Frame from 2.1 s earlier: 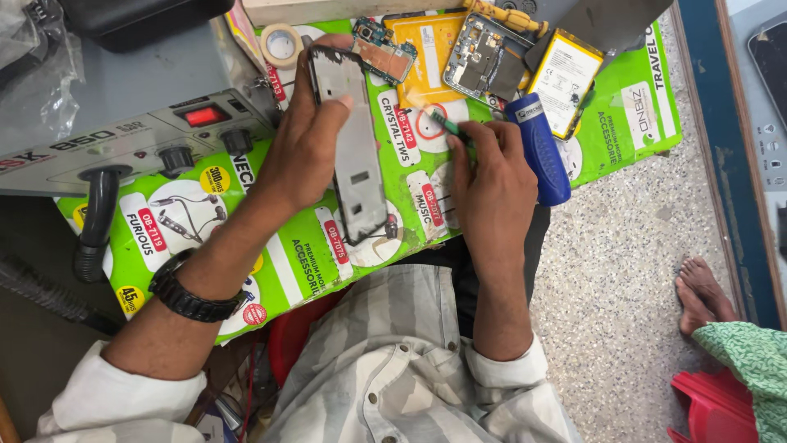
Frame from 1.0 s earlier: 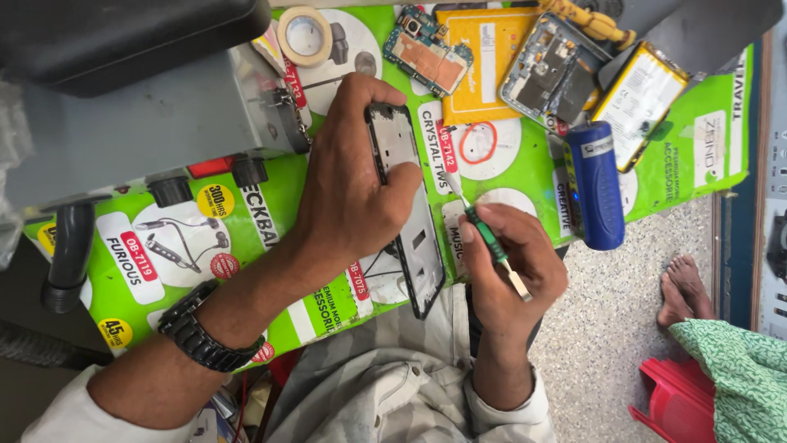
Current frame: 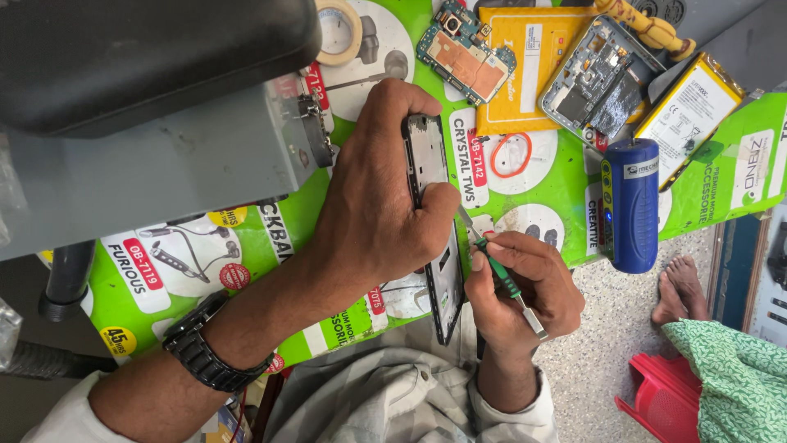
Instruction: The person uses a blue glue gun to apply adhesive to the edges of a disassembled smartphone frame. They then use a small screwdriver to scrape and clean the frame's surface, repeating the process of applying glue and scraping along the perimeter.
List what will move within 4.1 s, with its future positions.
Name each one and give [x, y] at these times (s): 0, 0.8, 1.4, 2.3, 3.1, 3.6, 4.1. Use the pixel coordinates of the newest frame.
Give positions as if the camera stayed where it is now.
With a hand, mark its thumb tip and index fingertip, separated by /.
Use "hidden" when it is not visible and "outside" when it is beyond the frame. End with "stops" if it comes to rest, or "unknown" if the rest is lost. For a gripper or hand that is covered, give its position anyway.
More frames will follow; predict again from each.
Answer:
gray smartphone frame with black rim: [437, 234] [434, 230] [436, 233] [475, 252] [477, 257] [515, 272] [479, 260]
green-handled metal scraper tool: [500, 271] [500, 273] [496, 268] [550, 280] [539, 287] [553, 282] [536, 286]
left hand: [423, 178]/[419, 122] [424, 178]/[419, 124] [425, 180]/[423, 128] [500, 260]/[505, 195] [497, 263]/[518, 204] [498, 268]/[519, 209] [500, 271]/[519, 210]
right hand: [478, 253]/[498, 249] [480, 252]/[497, 253] [472, 247]/[490, 247] [507, 266]/[527, 237] [500, 261]/[515, 247] [534, 256]/[539, 246] [515, 261]/[525, 245]

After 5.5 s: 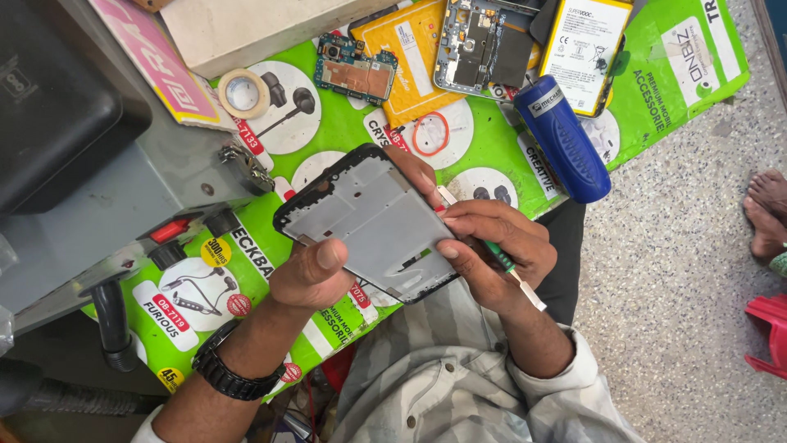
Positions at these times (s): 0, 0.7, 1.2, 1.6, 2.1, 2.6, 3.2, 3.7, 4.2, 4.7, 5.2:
gray smartphone frame with black rim: [374, 224] [376, 229] [334, 231] [322, 231] [330, 231] [332, 238] [325, 245] [333, 244] [335, 243] [335, 248] [334, 241]
green-handled metal scraper tool: [494, 250] [486, 252] [462, 184] [456, 202] [460, 141] stops
blue cylindrical glue tool: [563, 139] [563, 139] [563, 139] [563, 139] [537, 117] [469, 206] [437, 211] [428, 207] [398, 237] stops
left hand: [329, 248]/[412, 189] [353, 212]/[420, 198] [291, 113]/[377, 138] [269, 125]/[331, 83] [320, 156]/[321, 85] [329, 155]/[339, 89] [319, 139]/[354, 163] [346, 165]/[360, 106] [346, 167]/[332, 82] [350, 180]/[335, 93] [339, 158]/[328, 80]
right hand: [440, 243]/[452, 220] [437, 243]/[444, 226] [456, 214]/[430, 159] [501, 184]/[504, 162] [515, 140]/[558, 101] [453, 232]/[484, 187] [434, 232]/[426, 192] [409, 241]/[412, 180] [387, 257]/[382, 204] stops

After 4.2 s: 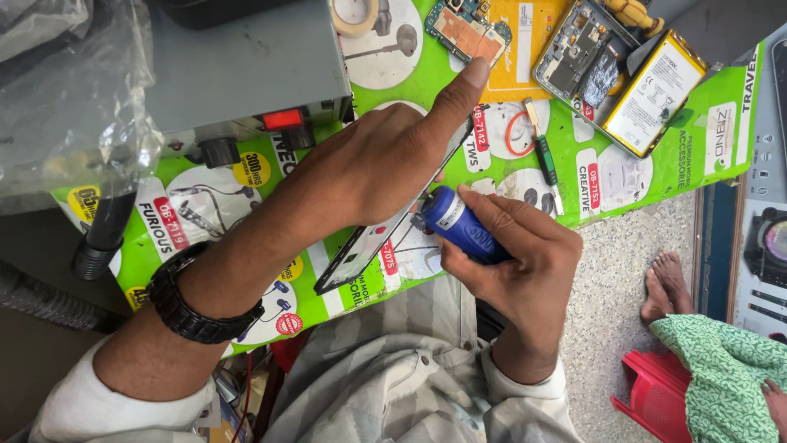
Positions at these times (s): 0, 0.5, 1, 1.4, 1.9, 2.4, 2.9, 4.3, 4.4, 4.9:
left hand: [433, 139]/[475, 49] [429, 153]/[472, 60] [439, 127]/[475, 45] [441, 128]/[476, 42] [479, 95]/[410, 183] [486, 99]/[406, 186] [473, 78]/[447, 167] [453, 144]/[504, 81] [455, 145]/[507, 86] [449, 153]/[503, 88]

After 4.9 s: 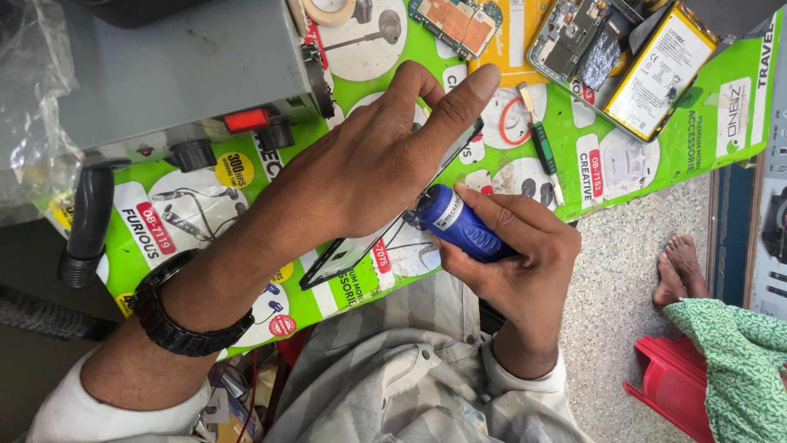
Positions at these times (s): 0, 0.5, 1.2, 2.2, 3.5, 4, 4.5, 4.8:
gray smartphone frame with black rim: [389, 224] [393, 215] [399, 205] [397, 204] [394, 208] [393, 204] [392, 208] [390, 219]
blue cylindrical glue tool: [462, 225] [462, 225] [484, 223] [470, 227] stops
left hand: [439, 146]/[494, 76] [428, 148]/[486, 74] [455, 79]/[454, 100] [466, 53]/[475, 107] [465, 78]/[386, 173] [465, 79]/[402, 179] [469, 87]/[385, 182] [479, 95]/[399, 180]
right hand: [440, 247]/[465, 190] [440, 246]/[463, 189] [464, 244]/[483, 188] [450, 247]/[471, 189] [444, 242]/[471, 188] [447, 237]/[475, 183] [453, 233]/[483, 179] [444, 239]/[475, 183]

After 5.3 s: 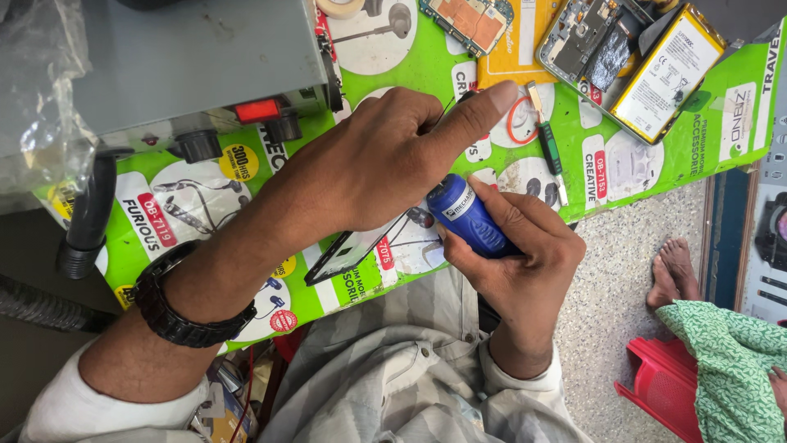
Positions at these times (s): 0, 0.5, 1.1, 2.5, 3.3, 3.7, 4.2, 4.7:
gray smartphone frame with black rim: [375, 234] [356, 252] [356, 254] [357, 247] [348, 251] [343, 269] [346, 269] [340, 265]
blue cylindrical glue tool: [470, 217] [471, 218] [465, 224] [471, 218] [481, 205] [488, 202] [478, 213] [474, 215]
left hand: [457, 150]/[515, 91] [453, 165]/[516, 113] [451, 163]/[515, 117] [449, 169]/[514, 127] [465, 123]/[460, 134] [450, 167]/[503, 108] [448, 176]/[516, 123] [457, 179]/[509, 123]
right hand: [445, 235]/[480, 180] [447, 234]/[481, 178] [441, 241]/[471, 186] [448, 232]/[481, 180] [458, 219]/[496, 169] [462, 214]/[497, 161] [453, 230]/[483, 172] [448, 235]/[477, 180]

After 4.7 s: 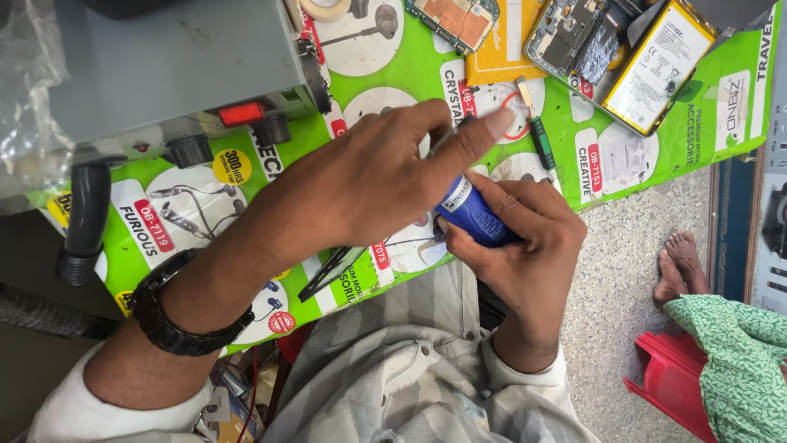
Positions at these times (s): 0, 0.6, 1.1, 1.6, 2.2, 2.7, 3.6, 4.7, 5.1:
gray smartphone frame with black rim: [339, 263] [386, 212] [400, 193] [454, 202] [457, 203] [469, 213] [370, 234] [330, 266] [331, 268]
blue cylindrical glue tool: [473, 212] [483, 212] [487, 212] [511, 225] [504, 223] [508, 228] [479, 211] stops
left hand: [454, 176]/[505, 119] [450, 137]/[487, 76] [472, 51]/[506, 71] [417, 38]/[520, 109] [429, 53]/[523, 95] [431, 50]/[551, 89] [448, 149]/[473, 109] [440, 169]/[481, 113] [446, 167]/[484, 117]
right hand: [448, 233]/[476, 176] [461, 234]/[482, 177] [464, 236]/[485, 180] [475, 233]/[499, 178] [473, 238]/[489, 190] [473, 238]/[490, 201] [461, 233]/[485, 175] stops

